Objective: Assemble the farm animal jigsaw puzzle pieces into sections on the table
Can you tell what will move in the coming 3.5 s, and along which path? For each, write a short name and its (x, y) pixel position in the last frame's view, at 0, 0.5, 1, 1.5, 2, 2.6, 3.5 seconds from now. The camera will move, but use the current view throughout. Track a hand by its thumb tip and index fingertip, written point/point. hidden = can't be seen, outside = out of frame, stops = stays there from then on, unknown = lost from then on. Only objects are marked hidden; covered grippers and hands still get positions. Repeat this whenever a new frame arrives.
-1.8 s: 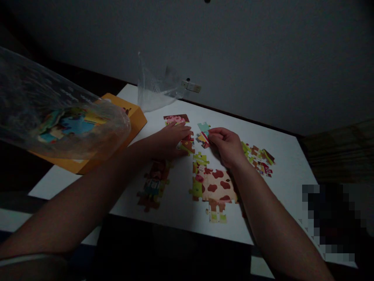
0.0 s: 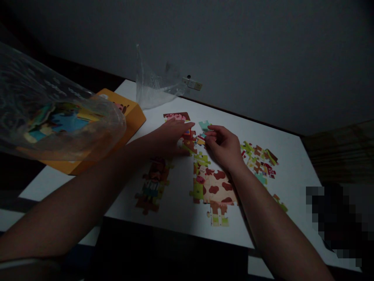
red, teal and yellow puzzle piece: (202, 140) (201, 138) (199, 136) (201, 137) (242, 122) (190, 117) (167, 104)
left hand: (188, 152)/(195, 127) (189, 138)/(190, 122) (176, 128)/(180, 117) (177, 128)/(179, 116) (181, 127)/(188, 118) (191, 116)/(188, 118) (167, 98)/(165, 98)
right hand: (206, 137)/(206, 129) (207, 136)/(206, 132) (205, 135)/(201, 137) (204, 142)/(201, 131) (239, 123)/(236, 121) (226, 127)/(218, 131) (219, 135)/(215, 138)

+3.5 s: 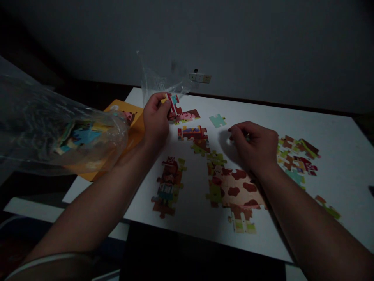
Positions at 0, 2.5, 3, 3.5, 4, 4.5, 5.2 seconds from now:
red, teal and yellow puzzle piece: (172, 104) (180, 106) (182, 106) (191, 113) (205, 158) (239, 191) (302, 251)
mint green puzzle piece with red edge: hidden hidden (313, 222) (313, 222) (313, 222) (314, 224) (298, 220)
left hand: (171, 99)/(169, 99) (185, 107)/(180, 103) (186, 108)/(181, 105) (196, 121)/(192, 115) (209, 163)/(201, 143) (291, 254)/(299, 254) (298, 248)/(316, 255)

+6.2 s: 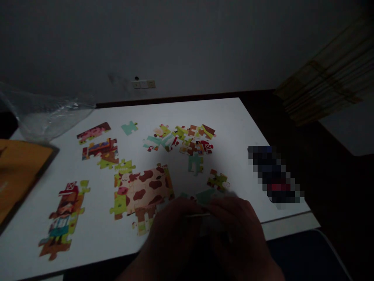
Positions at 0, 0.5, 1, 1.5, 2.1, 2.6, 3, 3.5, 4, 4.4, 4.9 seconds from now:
red, teal and yellow puzzle piece: (198, 215) (199, 223) (200, 213) (195, 214) (104, 134) (111, 144) (140, 154) hidden hidden hidden hidden
cream and lime green puzzle piece: (162, 130) (162, 130) (162, 130) (162, 130) (162, 132) (159, 134) (158, 132) (127, 153) (129, 154) (128, 154) (134, 164)
left hand: (193, 217)/(200, 213) (192, 226)/(202, 221) (196, 219)/(201, 218) (192, 218)/(191, 215) (113, 139)/(107, 129) (119, 149)/(122, 133) (139, 154)/(148, 144) (127, 149)/(128, 145) (127, 150)/(128, 146) (126, 149)/(130, 145) (135, 158)/(132, 153)
right hand: (214, 222)/(206, 209) (215, 220)/(202, 214) (207, 209)/(203, 211) (208, 211)/(207, 211) (163, 137)/(161, 125) (166, 141)/(157, 137) (161, 134)/(161, 129) (130, 150)/(136, 140) (135, 147)/(138, 142) (135, 140)/(138, 142) (137, 159)/(140, 155)

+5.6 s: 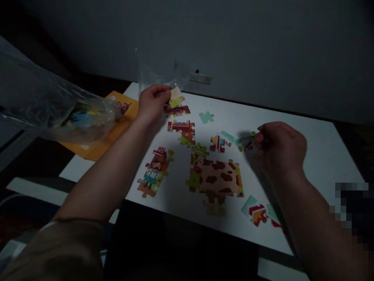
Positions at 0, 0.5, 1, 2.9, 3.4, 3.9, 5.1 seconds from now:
cream and lime green puzzle piece: (175, 97) (160, 91) (165, 103) (176, 111) (176, 107) (178, 114) (177, 112)
pink pig puzzle section: (179, 112) (179, 112) (179, 112) (192, 109) (192, 109) (192, 110) (190, 107)
left hand: (171, 94)/(171, 91) (154, 90)/(154, 84) (161, 99)/(164, 92) (175, 111)/(173, 108) (171, 106)/(171, 97) (175, 113)/(176, 112) (180, 114)/(179, 111)

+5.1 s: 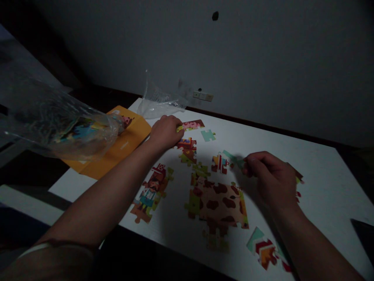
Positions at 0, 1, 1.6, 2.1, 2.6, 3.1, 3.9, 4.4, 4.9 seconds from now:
cream and lime green puzzle piece: (180, 128) (178, 128) (181, 129) (182, 129) (183, 132) (175, 123) (175, 123) (174, 121) (173, 119)
left hand: (182, 130)/(181, 127) (179, 133)/(180, 120) (180, 135)/(187, 121) (182, 135)/(190, 118) (185, 135)/(189, 129) (176, 128)/(181, 119) (174, 127)/(178, 122) (175, 124)/(176, 120) (176, 125)/(177, 118)
right hand: (247, 157)/(245, 165) (246, 157)/(245, 165) (245, 158)/(244, 165) (244, 158)/(243, 165) (243, 159)/(243, 166) (243, 158)/(242, 166) (246, 158)/(245, 165) (317, 143)/(311, 166) unknown

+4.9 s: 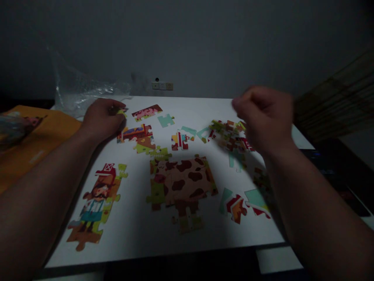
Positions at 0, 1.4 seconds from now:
red, teal and yellow puzzle piece: (180, 140) (204, 129)

